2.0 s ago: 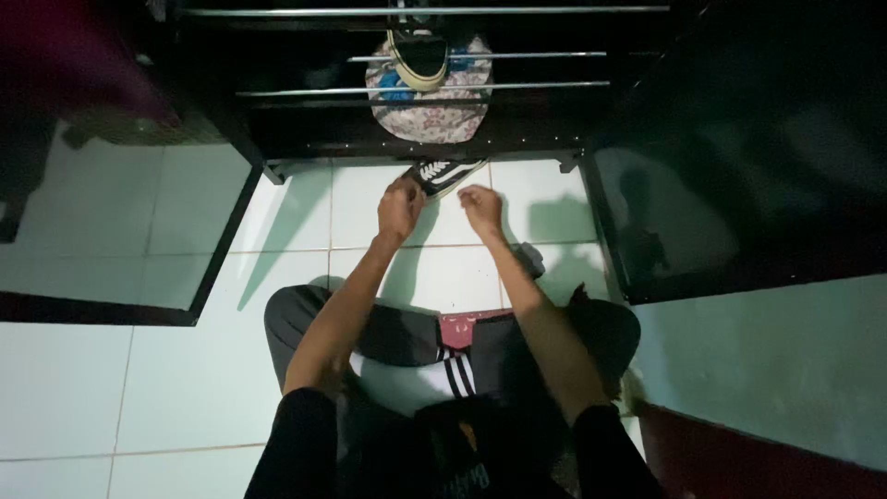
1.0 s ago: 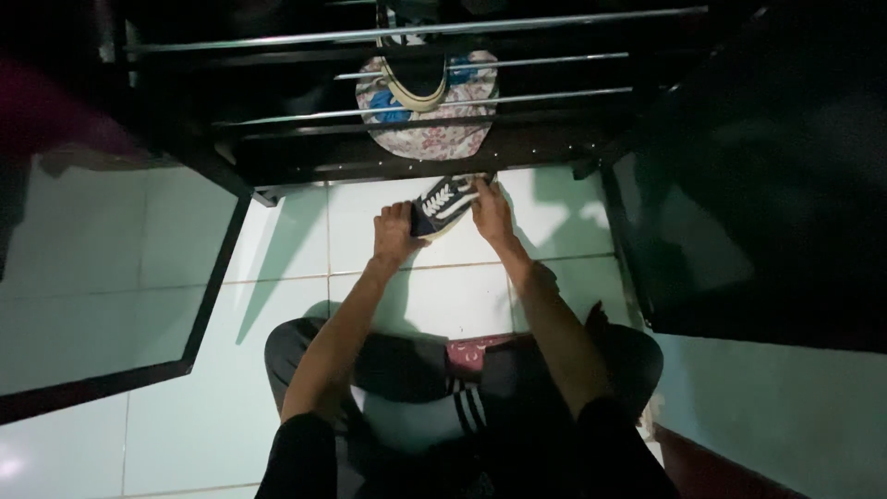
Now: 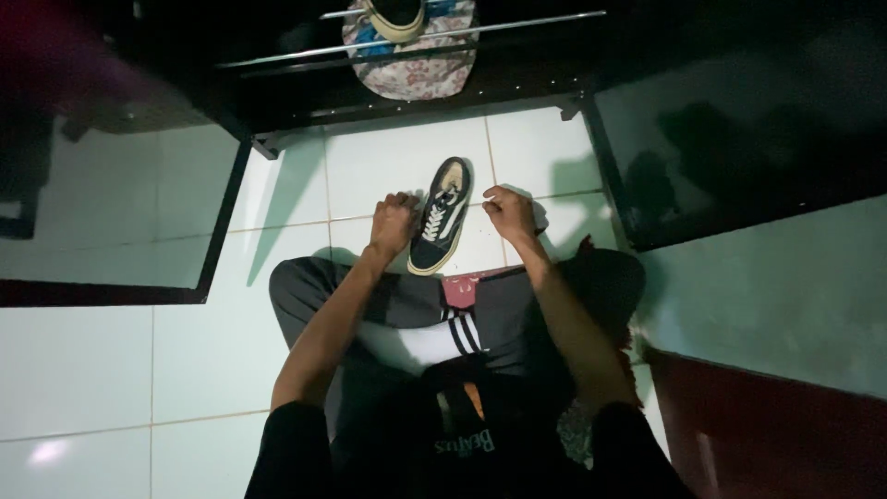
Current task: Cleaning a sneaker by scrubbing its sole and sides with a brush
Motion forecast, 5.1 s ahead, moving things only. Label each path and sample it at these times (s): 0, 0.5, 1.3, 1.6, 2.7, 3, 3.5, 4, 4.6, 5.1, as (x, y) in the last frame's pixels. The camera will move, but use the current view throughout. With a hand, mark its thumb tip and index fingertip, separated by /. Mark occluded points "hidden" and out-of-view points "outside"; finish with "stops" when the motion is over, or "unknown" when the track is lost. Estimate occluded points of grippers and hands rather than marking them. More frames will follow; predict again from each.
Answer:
black sneaker with white laces and stripe: (441, 216) (433, 211) (427, 204) (436, 197) (434, 201) (437, 205) (438, 203) (440, 199) (438, 202) (445, 197)
gray brush with yellow-black handle: (538, 216) (538, 216) (538, 216) (523, 213) (481, 175) (467, 192) (478, 193) (458, 191) (462, 192) (492, 191)
left hand: (420, 222)/(418, 203) (420, 196)/(423, 192) (391, 219)/(393, 204) (397, 228)/(393, 210) (414, 234)/(396, 201) (409, 238)/(396, 206) (413, 238)/(396, 205) (414, 239)/(399, 206) (415, 236)/(402, 208) (407, 232)/(401, 213)
right hand: (484, 204)/(482, 195) (480, 202)/(480, 196) (474, 226)/(462, 202) (510, 202)/(513, 195) (465, 189)/(464, 166) (460, 209)/(461, 207) (474, 204)/(463, 199) (449, 201)/(449, 199) (461, 212)/(454, 204) (485, 210)/(485, 196)

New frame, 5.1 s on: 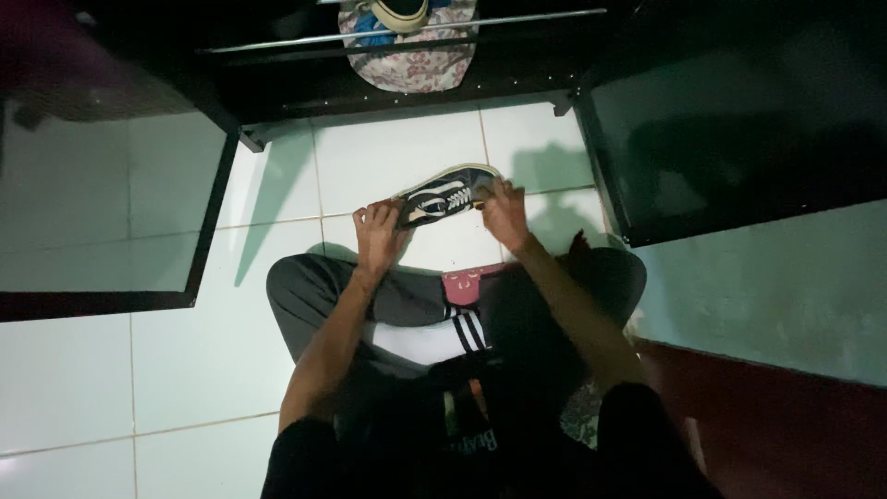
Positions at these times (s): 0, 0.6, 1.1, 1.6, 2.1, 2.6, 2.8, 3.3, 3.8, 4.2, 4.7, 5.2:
black sneaker with white laces and stripe: (443, 197) (442, 197) (435, 199) (437, 200) (437, 203) (436, 205) (443, 201) (436, 209) (440, 200) (455, 193) (439, 191) (432, 183)
gray brush with yellow-black handle: (484, 189) (484, 203) (468, 163) (472, 179) (461, 168) (446, 173) (489, 171) (432, 183) (490, 175) (413, 194) (505, 167) (413, 196)
left hand: (405, 232)/(400, 214) (404, 235)/(406, 207) (410, 226)/(413, 205) (414, 222)/(416, 211) (414, 225)/(420, 213) (414, 226)/(419, 220) (412, 226)/(420, 216) (412, 226)/(424, 216) (410, 227)/(417, 216) (408, 226)/(409, 218) (400, 219)/(393, 203) (402, 202)/(381, 198)
right hand: (482, 209)/(482, 196) (480, 207)/(481, 202) (470, 178)/(467, 157) (468, 188)/(460, 178) (465, 186)/(461, 168) (450, 196)/(442, 186) (494, 182)/(484, 167) (447, 202)/(426, 181) (500, 191)/(487, 173) (424, 206)/(407, 192) (508, 178)/(500, 159) (429, 206)/(410, 197)

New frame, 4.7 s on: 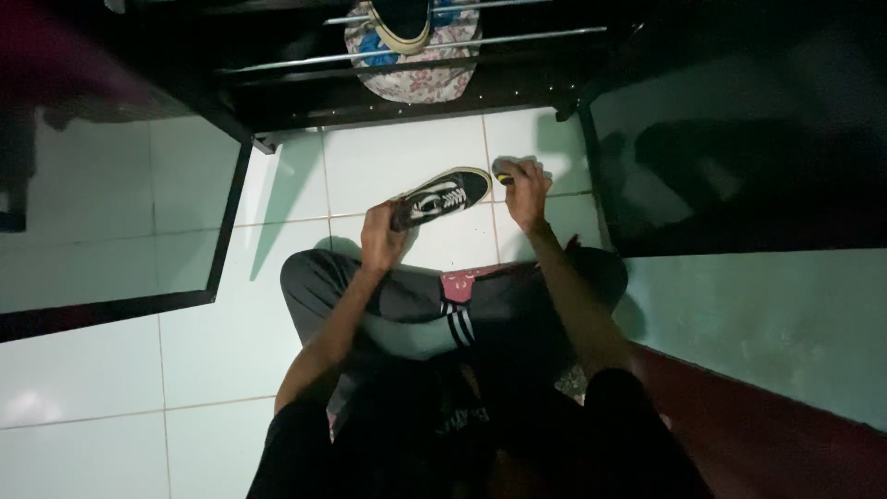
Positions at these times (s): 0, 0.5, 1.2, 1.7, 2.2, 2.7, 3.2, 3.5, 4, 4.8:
black sneaker with white laces and stripe: (441, 197) (434, 188) (423, 186) (433, 171) (421, 179) (427, 186) stops
gray brush with yellow-black handle: (506, 172) (414, 204) (445, 175) (429, 196) (454, 160) (478, 157) (488, 159) (495, 166) (478, 161) (494, 153)
left hand: (403, 223)/(396, 208) (405, 207)/(386, 202) (398, 202)/(383, 203) (399, 203)/(385, 196) (401, 214)/(386, 201) (399, 223)/(394, 210) (395, 223)/(388, 209) (393, 222)/(382, 208) (400, 217)/(385, 202) (399, 224)/(400, 209)
right hand: (509, 182)/(502, 164) (429, 213)/(412, 205) (447, 185)/(441, 183) (429, 204)/(427, 201) (461, 179)/(456, 162) (485, 172)/(474, 156) (492, 175)/(483, 164) (502, 175)/(493, 169) (488, 173)/(476, 156) (504, 167)/(494, 148)

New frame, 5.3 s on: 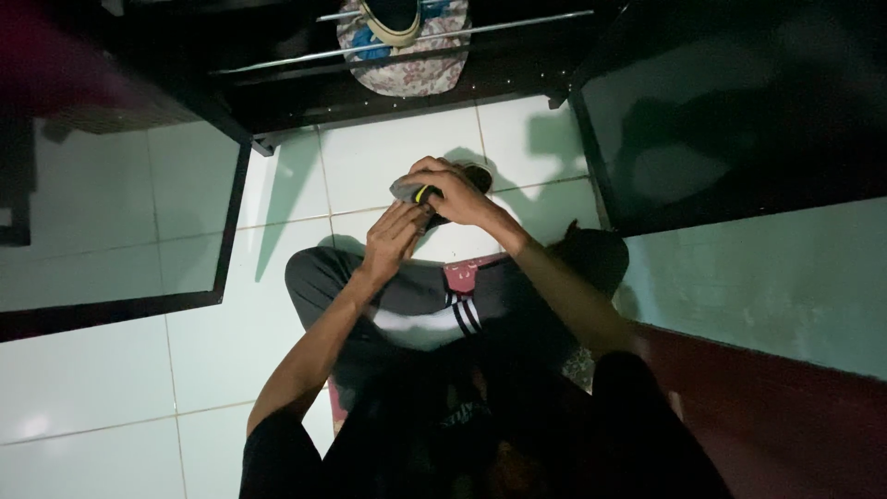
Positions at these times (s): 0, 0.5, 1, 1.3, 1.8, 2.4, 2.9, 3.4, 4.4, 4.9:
black sneaker with white laces and stripe: (442, 198) (436, 199) (434, 200) (439, 196) (435, 196) (431, 188) (427, 193) (419, 188) (404, 185) (414, 180)
gray brush with yellow-black handle: (413, 190) (452, 173) (441, 175) (481, 176) (414, 181) (466, 174) (450, 165) (482, 192) (439, 168) (393, 244)
left hand: (425, 225)/(426, 218) (416, 228)/(417, 226) (407, 223)/(414, 220) (407, 227)/(420, 220) (412, 216)/(425, 208) (402, 211)/(409, 202) (399, 216)/(402, 212) (375, 212)/(377, 203) (371, 199)/(363, 198) (382, 197)/(369, 195)
right hand: (428, 195)/(402, 182) (457, 193)/(446, 165) (449, 191)/(433, 172) (482, 187)/(476, 168) (423, 186)/(406, 173) (476, 187)/(465, 168) (459, 175)/(451, 158) (483, 192)/(476, 183) (439, 184)/(437, 162) (397, 251)/(388, 245)

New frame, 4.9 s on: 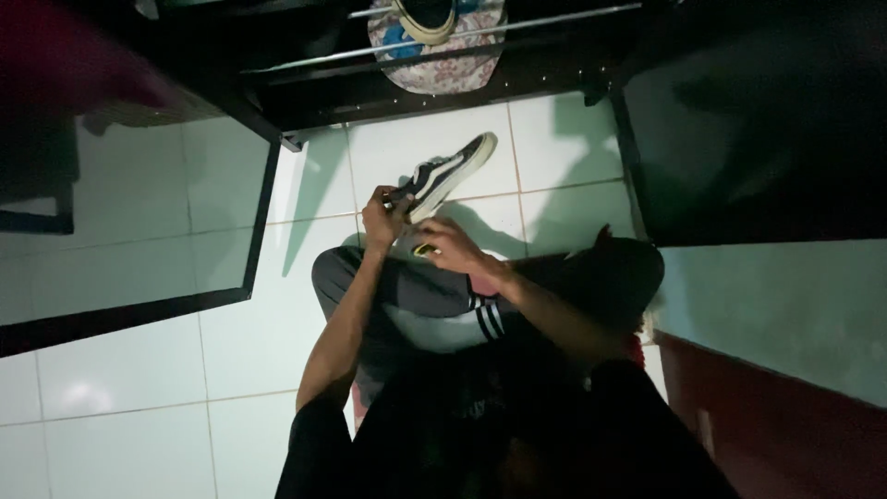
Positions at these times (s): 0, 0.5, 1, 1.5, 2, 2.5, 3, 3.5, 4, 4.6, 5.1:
black sneaker with white laces and stripe: (441, 177) (446, 173) (437, 172) (474, 155) (477, 163) (473, 149) (456, 149) (461, 144) (466, 158) (482, 168) (478, 172)
gray brush with yellow-black handle: (417, 243) (443, 194) (469, 180) (500, 172) (492, 155) (493, 169) (480, 160) (476, 171) (507, 123) (493, 127) (496, 158)
left hand: (408, 194)/(394, 191) (413, 195)/(404, 195) (428, 179)/(417, 157) (469, 172)/(473, 131) (482, 170)/(474, 137) (474, 170)/(467, 139) (455, 168)/(440, 131) (460, 159)/(445, 125) (460, 171)/(449, 132) (479, 184)/(480, 138) (475, 181)/(472, 141)
right hand: (421, 250)/(413, 243) (445, 202)/(435, 187) (474, 189)/(467, 166) (498, 179)/(505, 155) (487, 163)/(491, 148) (484, 174)/(491, 163) (478, 168)/(482, 148) (473, 174)/(478, 159) (506, 135)/(512, 114) (498, 145)/(489, 124) (484, 187)/(482, 166)

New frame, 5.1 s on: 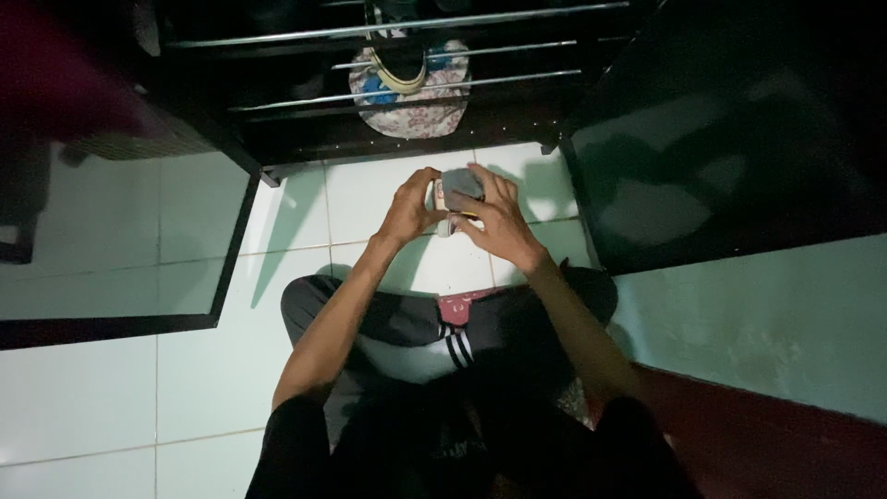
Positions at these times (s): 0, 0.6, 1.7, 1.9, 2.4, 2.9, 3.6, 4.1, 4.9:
black sneaker with white laces and stripe: (448, 204) (449, 203) (434, 203) (439, 200) (423, 207) (423, 212) (401, 215) (395, 220) (395, 233)
gray brush with yellow-black handle: (463, 190) (459, 182) (467, 196) (471, 176) (436, 191) (432, 182) (413, 190) (441, 215) (461, 224)
left hand: (445, 213)/(442, 176) (451, 209)/(447, 170) (412, 214)/(426, 174) (424, 213)/(427, 172) (417, 219)/(419, 175) (413, 230)/(421, 189) (391, 233)/(398, 189) (362, 246)/(362, 201) (359, 266)/(349, 225)
right hand: (453, 215)/(451, 197) (458, 204)/(452, 187) (465, 200)/(469, 179) (465, 180)/(469, 157) (428, 207)/(433, 176) (427, 197)/(431, 171) (412, 206)/(408, 183) (445, 226)/(435, 208) (460, 234)/(451, 216)

